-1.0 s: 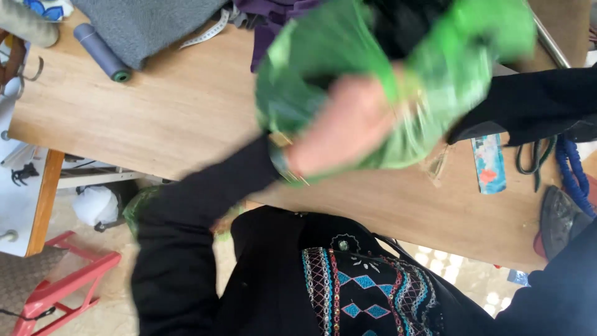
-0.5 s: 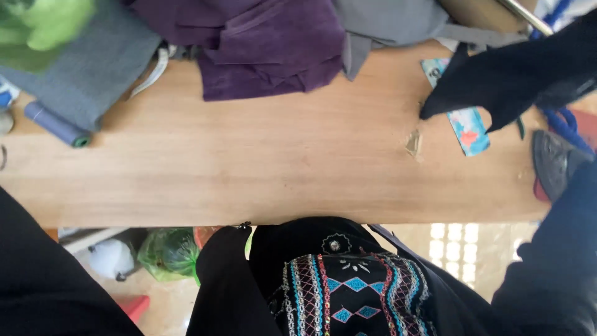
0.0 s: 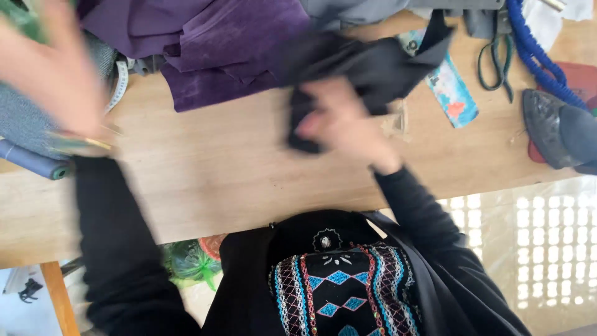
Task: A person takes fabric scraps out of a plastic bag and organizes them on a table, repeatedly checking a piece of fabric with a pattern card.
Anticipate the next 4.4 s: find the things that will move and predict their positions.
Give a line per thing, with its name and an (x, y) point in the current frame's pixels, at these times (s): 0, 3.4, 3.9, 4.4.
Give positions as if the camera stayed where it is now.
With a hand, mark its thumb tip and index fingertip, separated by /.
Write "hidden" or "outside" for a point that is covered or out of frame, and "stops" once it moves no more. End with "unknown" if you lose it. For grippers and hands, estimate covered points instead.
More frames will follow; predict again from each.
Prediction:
large black fabric piece: (368, 73) hidden (428, 115) (305, 82)

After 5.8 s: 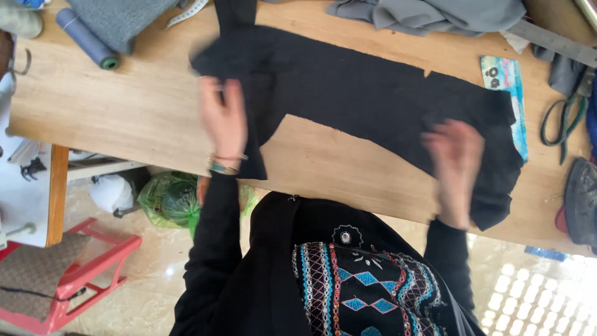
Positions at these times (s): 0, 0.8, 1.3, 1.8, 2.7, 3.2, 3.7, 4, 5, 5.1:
large black fabric piece: (364, 98) (408, 113) (422, 113) (421, 127) (432, 122) (491, 74) (359, 69) (352, 84) (343, 91) (344, 91)
left hand: (233, 83)/(219, 79) (327, 64)/(337, 41) (348, 59)/(355, 43) (370, 71)/(364, 68) (324, 77)/(326, 58) (409, 107)/(412, 100) (319, 148)/(317, 147) (338, 199)/(332, 202) (279, 87)/(265, 82) (284, 85)/(272, 77)
right hand: (432, 140)/(453, 122) (437, 98)/(444, 87) (444, 78)/(454, 73) (498, 114)/(511, 107) (554, 127)/(591, 98) unknown

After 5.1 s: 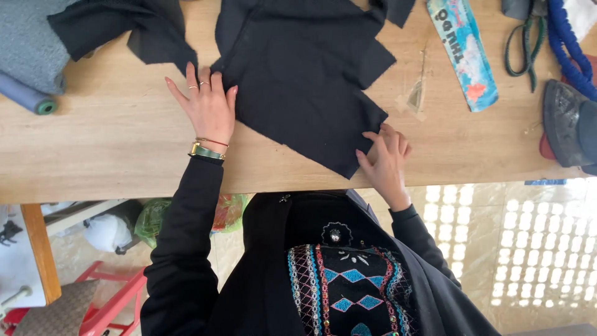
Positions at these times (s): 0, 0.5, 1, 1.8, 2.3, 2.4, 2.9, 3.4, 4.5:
large black fabric piece: (298, 75) (326, 78) (318, 81) (327, 81) (330, 86) (331, 86) (327, 79) (328, 78) (325, 92)
left hand: (235, 85)/(220, 79) (270, 91)/(271, 70) (261, 91)/(264, 68) (262, 120)/(254, 101) (202, 126)/(196, 117) (185, 128)/(177, 107) (289, 127)/(276, 126) (276, 129)/(268, 125) (385, 159)/(391, 127)
right hand: (361, 151)/(369, 134) (416, 128)/(422, 120) (397, 130)/(399, 128) (397, 140)/(412, 124) (404, 142)/(415, 124) (405, 141)/(416, 124) (402, 144)/(414, 127) (406, 146)/(418, 128) (466, 97)/(506, 74)

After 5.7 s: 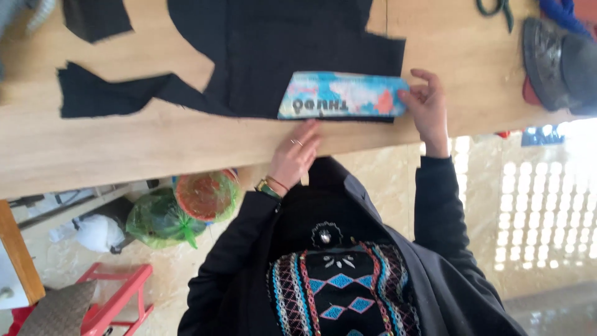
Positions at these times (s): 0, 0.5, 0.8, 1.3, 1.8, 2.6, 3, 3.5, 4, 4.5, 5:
large black fabric piece: (275, 56) (275, 56) (275, 56) (275, 56) (275, 56) (275, 56) (295, 63) (295, 64) (294, 63) (298, 60) (294, 58)
blue printed pattern card: (343, 95) (346, 98) (349, 95) (329, 85) (334, 90) (441, 8) stops
left hand: (316, 145)/(323, 136) (285, 117)/(269, 108) (280, 115)/(268, 110) (276, 116)/(265, 109) (276, 115)/(261, 103) (227, 110)/(215, 93) (228, 106)/(213, 84) (226, 106)/(213, 85) (228, 100)/(213, 87) (252, 106)/(243, 113) (250, 92)/(245, 99)
right hand: (400, 93)/(413, 74) (412, 87)/(410, 91) (417, 84)/(414, 85) (402, 82)/(400, 84) (398, 88)/(399, 92) (408, 74)/(411, 69) (387, 88)/(390, 88) (400, 88)/(403, 89) (394, 93)/(399, 88) (371, 120)/(378, 117) (389, 113)/(394, 115)

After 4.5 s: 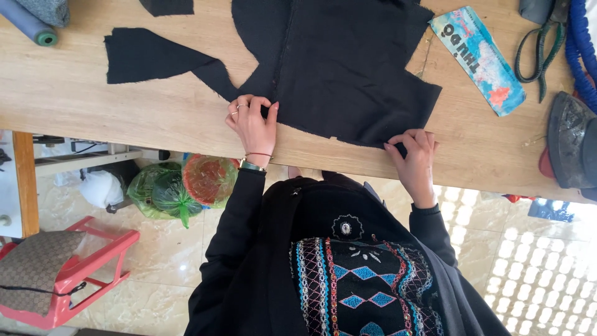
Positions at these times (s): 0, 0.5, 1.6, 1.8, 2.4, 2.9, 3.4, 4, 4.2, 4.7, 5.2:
left hand: (278, 104)/(268, 109) (279, 91)/(273, 96) (279, 78)/(277, 60) (283, 79)/(276, 57) (293, 91)/(283, 81) (288, 93)/(281, 97) (288, 93)/(280, 91) (308, 102)/(310, 74) (333, 104)/(327, 78) (350, 117)/(343, 80) (324, 116)/(307, 82)
right hand: (385, 146)/(392, 145) (404, 144)/(408, 147) (410, 89)/(416, 89) (416, 94)/(422, 94) (424, 107)/(438, 97) (406, 150)/(407, 146) (435, 140)/(433, 133) (455, 145)/(456, 135) (441, 129)/(443, 115) (382, 45)/(362, 23) (398, 130)/(413, 107)

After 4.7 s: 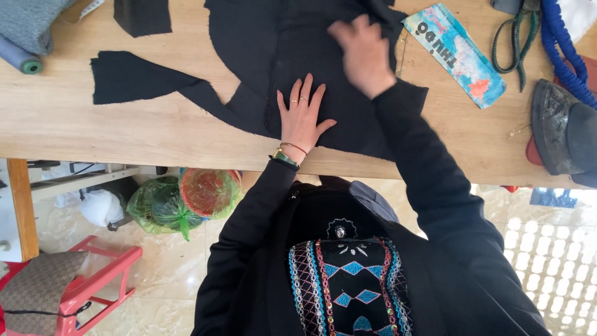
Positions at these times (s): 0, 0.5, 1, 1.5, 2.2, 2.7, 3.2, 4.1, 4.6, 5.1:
blue printed pattern card: (453, 55) (453, 55) (448, 48) (464, 52) (359, 119) (362, 122) (365, 121) (357, 121) (378, 109) (497, 33)
left hand: (334, 121)/(323, 86) (307, 122)/(287, 90) (329, 146)/(318, 110) (326, 155)/(320, 122) (305, 137)/(293, 125) (307, 130)/(292, 126) (308, 130)/(297, 130) (301, 123)/(289, 131) (271, 104)/(270, 96) (259, 78)/(260, 55)
right hand: (358, 49)/(337, 29) (380, 130)/(393, 106) (455, 83)/(484, 60) (489, 56)/(486, 59) (415, 103)/(413, 92) (414, 134)/(416, 136) (417, 138)/(418, 140) (412, 145)/(414, 148) (449, 113)/(448, 116) (441, 83)/(438, 74)

